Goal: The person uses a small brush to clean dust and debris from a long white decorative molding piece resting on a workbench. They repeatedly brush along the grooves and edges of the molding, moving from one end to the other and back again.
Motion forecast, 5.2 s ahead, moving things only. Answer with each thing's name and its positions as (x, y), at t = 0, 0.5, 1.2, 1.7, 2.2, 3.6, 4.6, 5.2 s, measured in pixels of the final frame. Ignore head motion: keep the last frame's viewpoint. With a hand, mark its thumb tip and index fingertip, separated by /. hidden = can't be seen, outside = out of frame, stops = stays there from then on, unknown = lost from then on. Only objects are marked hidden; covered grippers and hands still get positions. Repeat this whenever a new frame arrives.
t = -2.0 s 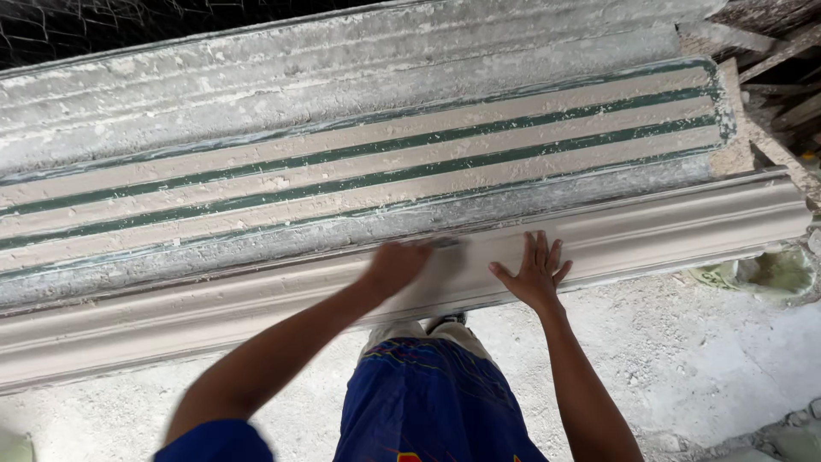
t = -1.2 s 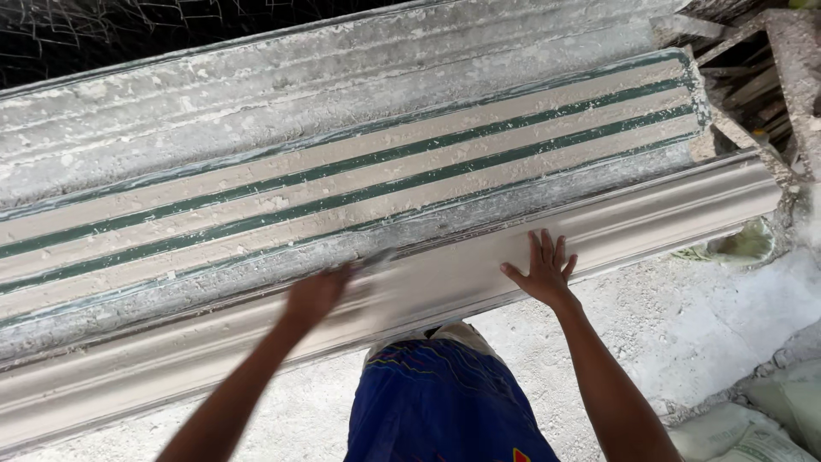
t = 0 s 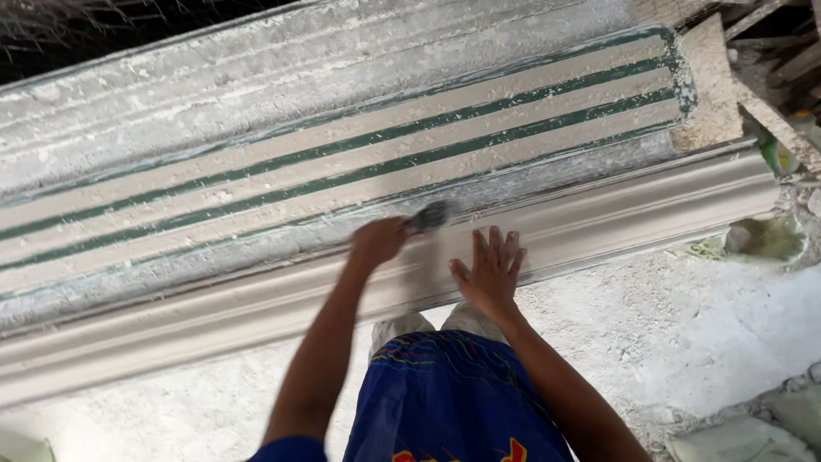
small dark brush-like scraper: (426, 219) (412, 251) (455, 230) (535, 213) (452, 221) (444, 226) (655, 183) (533, 224)
left hand: (411, 229)/(407, 232) (384, 272)/(401, 253) (438, 245)/(439, 231) (525, 229)/(517, 220) (439, 239)/(433, 221) (424, 241)/(423, 229) (643, 194)/(626, 198) (523, 241)/(530, 221)
right hand: (452, 265)/(478, 233) (574, 228)/(588, 203) (571, 230)/(588, 204) (570, 234)/(585, 207) (571, 230)/(588, 204) (566, 242)/(587, 218) (707, 218)/(743, 198) (715, 198)/(722, 194)

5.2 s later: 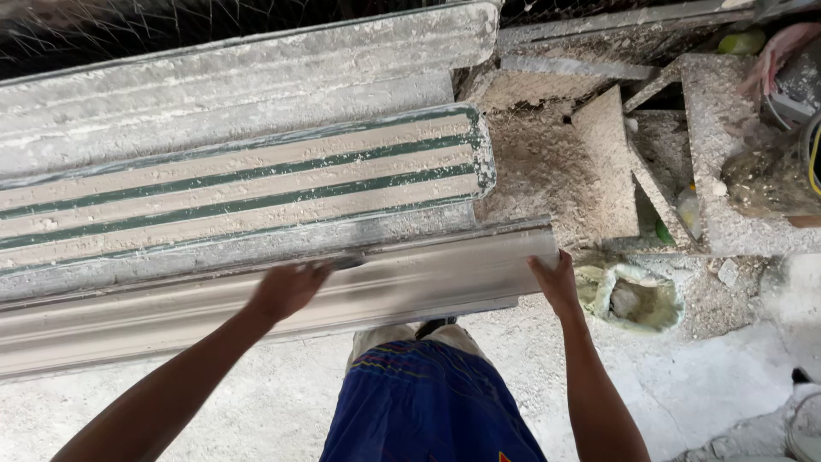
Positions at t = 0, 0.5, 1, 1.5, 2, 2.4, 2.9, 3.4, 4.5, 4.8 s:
small dark brush-like scraper: (336, 263) (330, 255) (413, 251) (444, 246) (475, 242) (430, 245) (476, 240) (442, 232) (488, 227) (495, 233)
left hand: (322, 278)/(334, 259) (307, 266)/(321, 251) (396, 256)/(392, 250) (466, 245)/(462, 250) (453, 251)/(440, 258) (405, 256)/(416, 242) (442, 255)/(453, 239) (428, 239)/(425, 237) (476, 235)/(462, 238) (476, 238)/(473, 233)

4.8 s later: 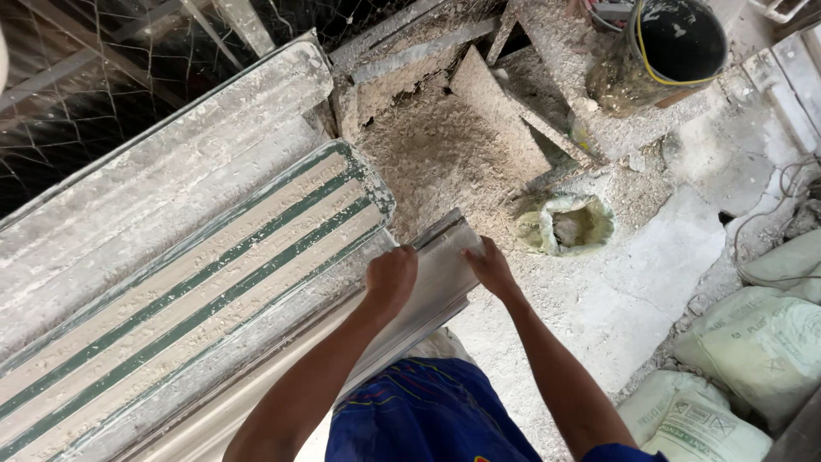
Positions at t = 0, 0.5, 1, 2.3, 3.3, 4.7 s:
small dark brush-like scraper: (417, 244) (416, 241) (433, 232) (443, 220) (412, 242) outside
left hand: (403, 257)/(398, 254) (412, 254)/(412, 243) (407, 245)/(411, 241) (430, 239)/(440, 219) (402, 262)/(406, 241) outside
right hand: (464, 252)/(479, 239) (464, 250)/(479, 239) (462, 251)/(477, 239) (461, 248)/(477, 234) (457, 240)/(478, 225) outside

